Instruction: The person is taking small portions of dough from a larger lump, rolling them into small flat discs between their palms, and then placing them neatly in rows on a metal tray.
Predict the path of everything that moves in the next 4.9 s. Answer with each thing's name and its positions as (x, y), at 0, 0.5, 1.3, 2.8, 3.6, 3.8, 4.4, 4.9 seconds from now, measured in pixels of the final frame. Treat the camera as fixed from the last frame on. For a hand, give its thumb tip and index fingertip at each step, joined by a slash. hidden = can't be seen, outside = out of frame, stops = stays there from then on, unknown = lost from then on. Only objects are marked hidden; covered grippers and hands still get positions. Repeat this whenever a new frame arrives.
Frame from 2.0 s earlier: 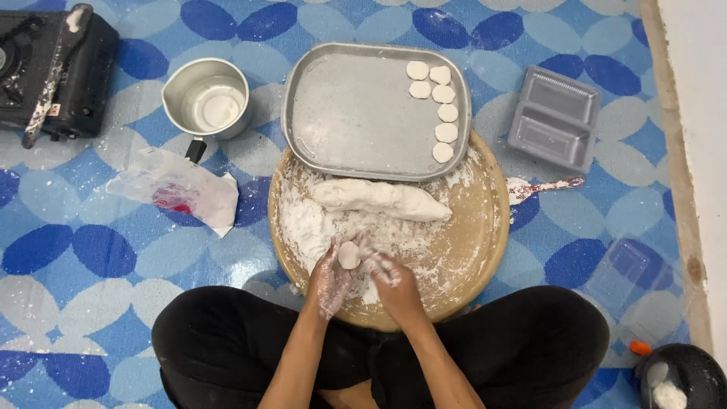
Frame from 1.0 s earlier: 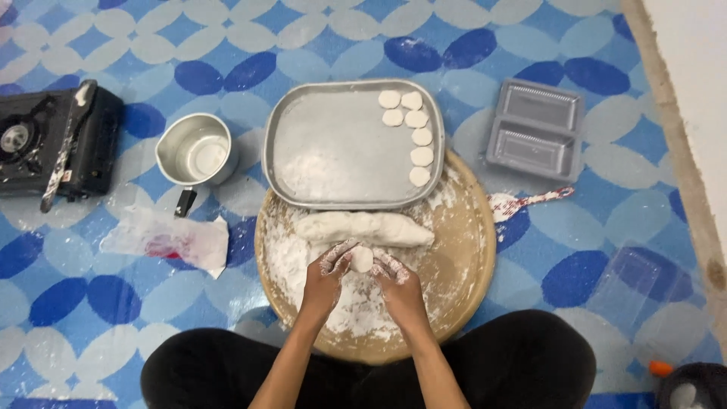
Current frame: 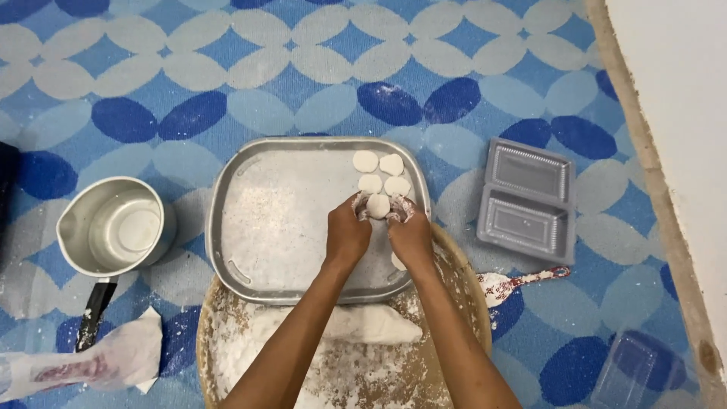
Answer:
large white dough log: (341, 324) (341, 324) (342, 328) (321, 323) (323, 324) (323, 325) (322, 321) (309, 337)
left hand: (364, 214)/(366, 194) (375, 223)/(367, 199) (367, 241)/(376, 212) (393, 342)/(394, 301) (381, 329)/(393, 310) (382, 331)/(395, 314) (383, 326)/(394, 310) (401, 365)/(389, 307)
right hand: (393, 224)/(394, 209) (391, 227)/(400, 205) (426, 357)/(435, 335) (411, 345)/(432, 322) (412, 345)/(422, 333) (422, 348)/(429, 332) (401, 351)/(413, 329) (411, 369)/(425, 318)

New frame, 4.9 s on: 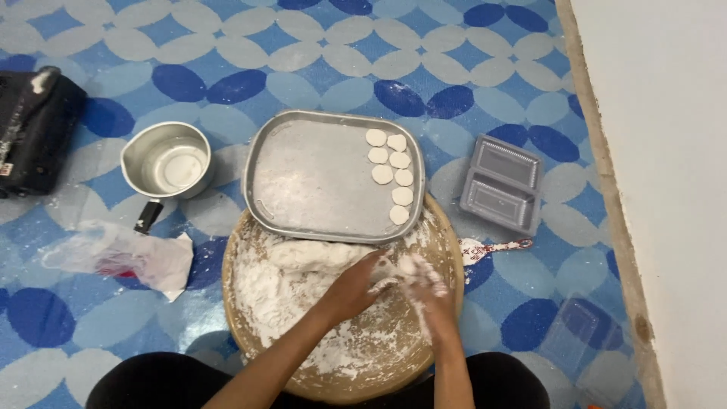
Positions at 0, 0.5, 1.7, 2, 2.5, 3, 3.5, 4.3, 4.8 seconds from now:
small white dough piece: (406, 266) (339, 312) (328, 334) hidden hidden hidden hidden hidden hidden
left hand: (394, 291)/(387, 249) (339, 322)/(329, 304) (273, 283)/(296, 289) (277, 285)/(294, 291) (280, 287)/(293, 293) (285, 293)/(292, 296) (287, 296)/(288, 295) (273, 294)/(271, 295) (322, 320)/(320, 315)
right hand: (403, 283)/(416, 256) (330, 331)/(345, 296) (331, 356)/(324, 322) (330, 351)/(319, 333) (330, 357)/(309, 340) (329, 341)/(317, 335) (341, 317)/(329, 308) (305, 347)/(293, 336) (371, 346)/(365, 327)

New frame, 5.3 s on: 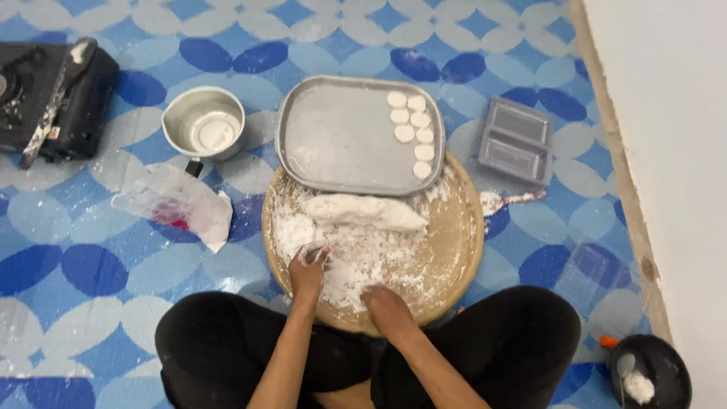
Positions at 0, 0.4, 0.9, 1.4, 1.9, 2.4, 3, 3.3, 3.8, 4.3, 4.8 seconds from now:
left hand: (326, 251)/(325, 247) (359, 275)/(357, 256) (369, 288)/(362, 261) (345, 271)/(336, 258) (344, 268)/(340, 258) (363, 284)/(352, 262) (363, 273)/(360, 265) (362, 283)/(352, 264) (357, 275)/(360, 268) (359, 287)/(355, 269) (361, 280)/(349, 253)
right hand: (380, 309)/(365, 297) (378, 286)/(381, 274) (369, 286)/(377, 267) (367, 319)/(350, 294) (367, 298)/(361, 297) (375, 288)/(375, 274) (392, 273)/(386, 275) (364, 307)/(369, 271) (371, 280)/(372, 261) (361, 301)/(369, 251) (386, 269)/(384, 269)

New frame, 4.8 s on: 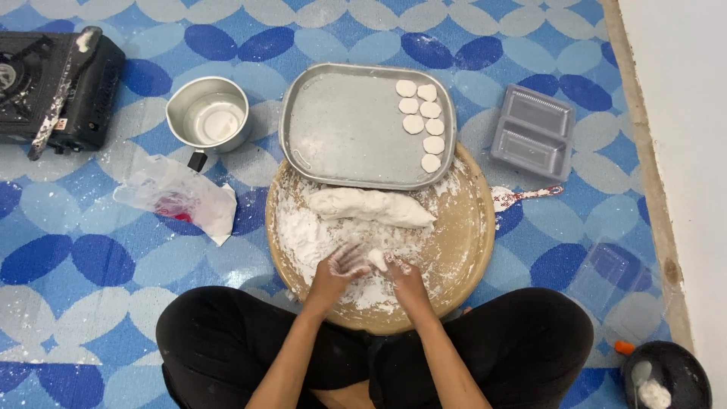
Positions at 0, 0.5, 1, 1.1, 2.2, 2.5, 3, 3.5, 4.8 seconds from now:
small white dough piece: (377, 260) (367, 267) (366, 266) (365, 262) (365, 265) (366, 261) (363, 263) (368, 262) (361, 260)
left hand: (366, 275)/(354, 246) (369, 276)/(365, 263) (360, 278)/(355, 262) (358, 273)/(355, 259) (367, 278)/(359, 264) (361, 270)/(355, 260) (358, 262)/(357, 260) (365, 275)/(358, 259) (358, 268)/(354, 258)
right hand: (392, 263)/(390, 263) (370, 279)/(378, 257) (378, 273)/(383, 260) (377, 277)/(383, 261) (374, 274)/(377, 260) (384, 271)/(383, 263) (373, 272)/(370, 259) (374, 275)/(380, 255) (370, 282)/(375, 258)

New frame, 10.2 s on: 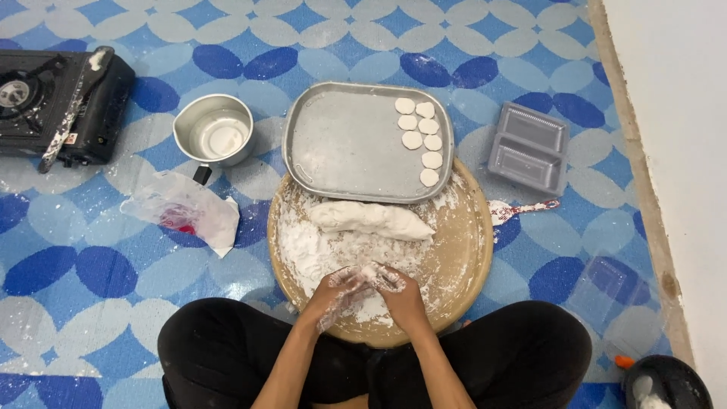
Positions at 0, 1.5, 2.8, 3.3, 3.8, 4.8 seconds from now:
left hand: (360, 282)/(361, 272) (361, 283)/(354, 269) (360, 278)/(354, 268) (363, 283)/(353, 258) (363, 279)/(357, 264) (363, 283)/(356, 272)

